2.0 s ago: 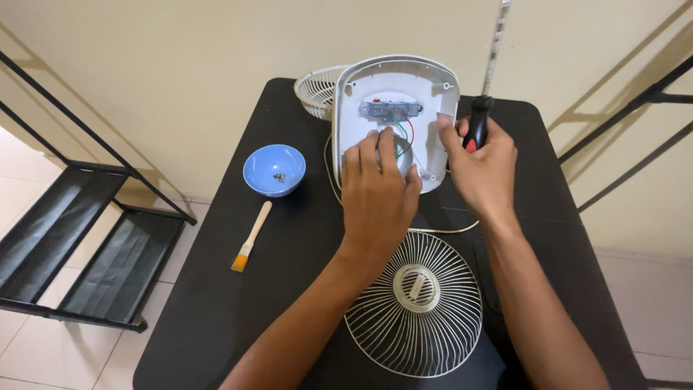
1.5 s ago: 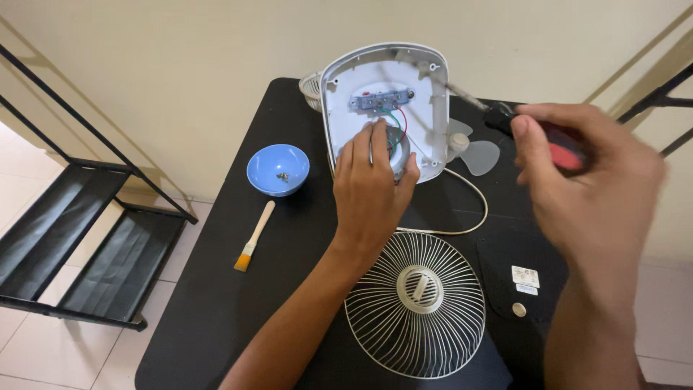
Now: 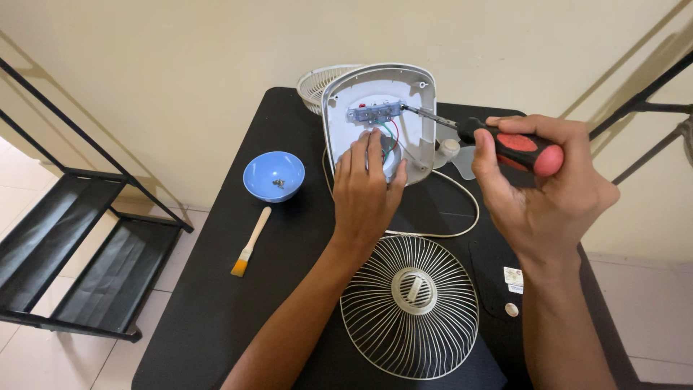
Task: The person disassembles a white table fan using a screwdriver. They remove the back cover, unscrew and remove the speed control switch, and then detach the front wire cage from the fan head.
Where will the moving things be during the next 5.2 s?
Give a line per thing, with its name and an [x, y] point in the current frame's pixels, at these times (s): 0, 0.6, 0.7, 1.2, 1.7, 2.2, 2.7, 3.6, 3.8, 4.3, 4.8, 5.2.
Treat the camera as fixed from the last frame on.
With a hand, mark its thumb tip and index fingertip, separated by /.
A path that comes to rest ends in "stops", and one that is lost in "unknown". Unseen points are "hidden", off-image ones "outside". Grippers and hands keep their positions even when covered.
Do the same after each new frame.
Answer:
red and black screwdriver: [471, 130] [464, 132] [460, 134] [474, 140] [467, 136] [450, 140] [457, 136] [456, 147] [461, 145] [461, 150] [467, 156] [475, 157]
right hand: [481, 130]/[517, 125] [469, 141]/[490, 125] [458, 150]/[484, 125] [517, 170]/[501, 149] [477, 145]/[537, 119] [453, 177]/[474, 141] [467, 164]/[498, 130] [464, 175]/[507, 139] [476, 165]/[522, 132] [463, 170]/[524, 137] [468, 170]/[528, 132] [485, 163]/[541, 136]

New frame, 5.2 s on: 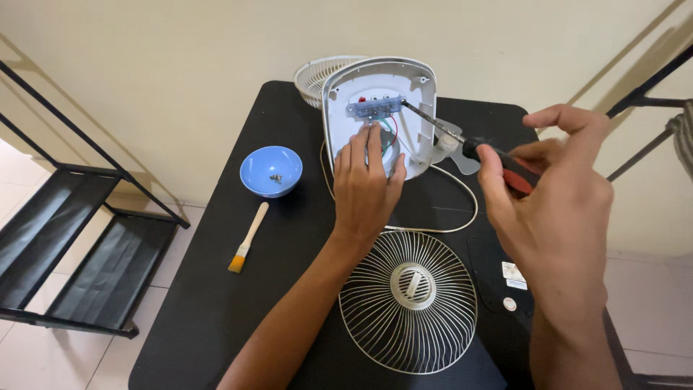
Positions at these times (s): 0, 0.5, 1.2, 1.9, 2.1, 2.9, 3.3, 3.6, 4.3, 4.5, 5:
red and black screwdriver: [474, 148] [473, 146] [470, 136] [460, 139] [462, 133] [461, 141] [467, 143] [461, 150] [471, 144] [473, 139] [463, 139]
right hand: [484, 154]/[542, 126] [495, 142]/[532, 120] [470, 147]/[522, 120] [476, 158]/[531, 126] [477, 161]/[502, 131] [473, 164]/[523, 117] [476, 166]/[538, 118] [473, 159]/[517, 129] [483, 165]/[499, 145] [485, 153]/[519, 123] [467, 156]/[489, 138]

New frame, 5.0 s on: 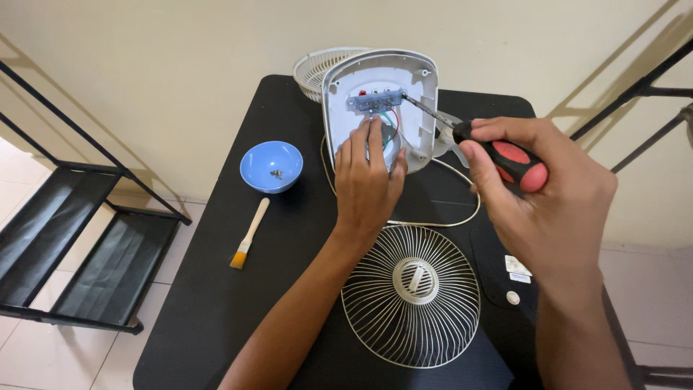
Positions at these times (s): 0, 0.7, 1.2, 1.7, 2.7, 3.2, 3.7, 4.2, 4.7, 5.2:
red and black screwdriver: [465, 132] [452, 137] [454, 146] [456, 145] [491, 119] [496, 108] [476, 115] [463, 120] [462, 123] [473, 129]
white table fan body: [380, 114] [381, 113] [380, 112] [380, 112] [380, 114] [382, 124] [380, 128] [368, 134] [369, 136] [393, 138]
left hand: [401, 155]/[376, 119] [400, 154]/[377, 118] [400, 152]/[377, 116] [401, 152]/[376, 117] [400, 153]/[377, 119] [403, 163]/[388, 115] [405, 160]/[387, 117] [399, 138]/[395, 117] [401, 138]/[394, 125] [415, 151]/[407, 142]
right hand: [469, 149]/[491, 130] [449, 165]/[450, 151] [458, 175]/[455, 132] [460, 154]/[473, 137] [513, 139]/[523, 113] [465, 116]/[463, 132] [425, 131]/[448, 140] [416, 135]/[442, 145] [416, 138]/[440, 149] [435, 147]/[455, 153]

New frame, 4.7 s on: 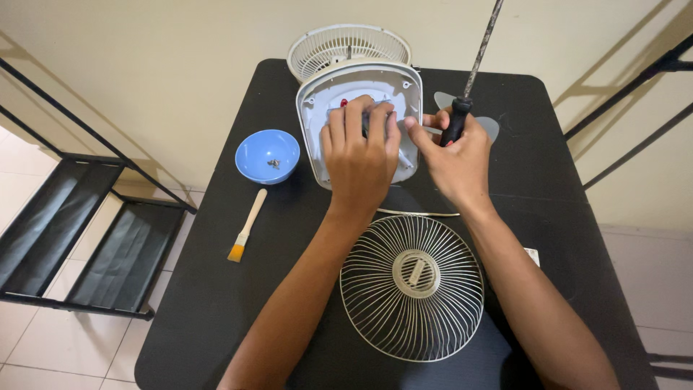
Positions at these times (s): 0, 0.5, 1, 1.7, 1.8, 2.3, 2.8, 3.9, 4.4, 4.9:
red and black screwdriver: [461, 105] [474, 111] [476, 112] [467, 118] [466, 118] [466, 122] [329, 183] [390, 226] [439, 215] [448, 218]
white table fan body: [361, 121] [386, 123] [399, 124] [393, 136] [391, 137] [391, 156] [367, 159] [367, 159] [381, 161] [380, 159]
left hand: [394, 122]/[386, 109] [409, 137]/[400, 127] [388, 121]/[379, 113] [374, 119]/[366, 114] [376, 127]/[368, 121] [350, 143]/[344, 137] [275, 153]/[270, 144] [312, 171]/[325, 162] [372, 181]/[372, 158] [367, 181]/[370, 158]
right hand: [411, 123]/[437, 133] [433, 131]/[454, 137] [439, 135]/[462, 141] [440, 140]/[446, 125] [439, 147]/[448, 133] [430, 133]/[456, 133] [315, 210]/[332, 193] [387, 243]/[384, 214] [441, 222]/[429, 207] [455, 227]/[441, 213]

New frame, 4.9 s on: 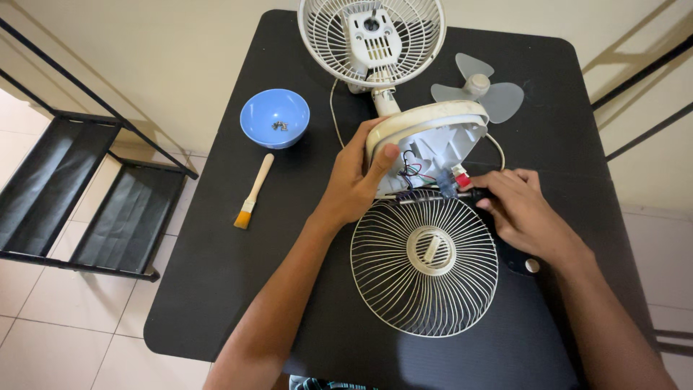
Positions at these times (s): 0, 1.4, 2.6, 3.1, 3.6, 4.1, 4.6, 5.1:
red and black screwdriver: [474, 193] [480, 153] [475, 156] stops
push-button speed switch: [449, 182] [449, 182] [449, 182] [432, 184] [432, 176] [432, 169] [434, 169] [438, 168]
left hand: [394, 148]/[396, 124] [369, 142]/[386, 126] [398, 154]/[392, 127] [397, 152]/[392, 131] [432, 204]/[432, 162] [424, 178]/[421, 146] [416, 183]/[421, 146] [415, 180]/[425, 148]
right hand: [481, 203]/[466, 188] [472, 159]/[481, 137] [480, 171]/[479, 164] [448, 197]/[442, 178] [447, 174]/[433, 156] [436, 190]/[439, 148] [440, 183]/[445, 144] [443, 184]/[447, 145]

